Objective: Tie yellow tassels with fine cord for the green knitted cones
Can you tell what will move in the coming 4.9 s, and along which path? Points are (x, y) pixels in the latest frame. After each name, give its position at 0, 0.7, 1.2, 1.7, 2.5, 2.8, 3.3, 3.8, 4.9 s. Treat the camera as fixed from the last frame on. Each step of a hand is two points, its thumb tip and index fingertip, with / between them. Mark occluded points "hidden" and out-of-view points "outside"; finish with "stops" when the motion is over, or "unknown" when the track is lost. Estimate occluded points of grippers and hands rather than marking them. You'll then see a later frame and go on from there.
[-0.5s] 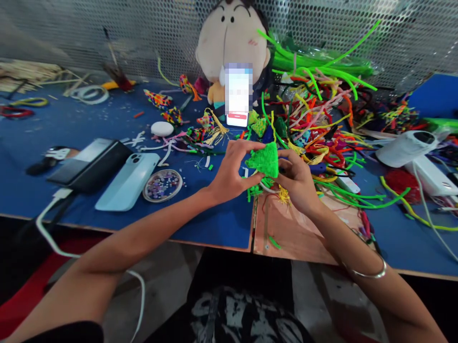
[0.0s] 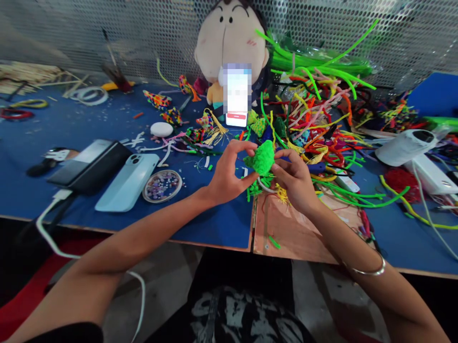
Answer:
left hand: (260, 172)/(256, 147) (258, 173)/(253, 149) (261, 174)/(254, 151) (257, 172)/(252, 153) (260, 163)/(260, 141) (266, 173)/(266, 135) (261, 169)/(262, 148) stops
right hand: (271, 165)/(275, 159) (262, 177)/(261, 159) (267, 174)/(270, 156) (265, 172)/(266, 159) (269, 167)/(266, 176) (277, 159)/(273, 180) (260, 178)/(268, 161) (278, 161)/(278, 150) (275, 170)/(270, 157)

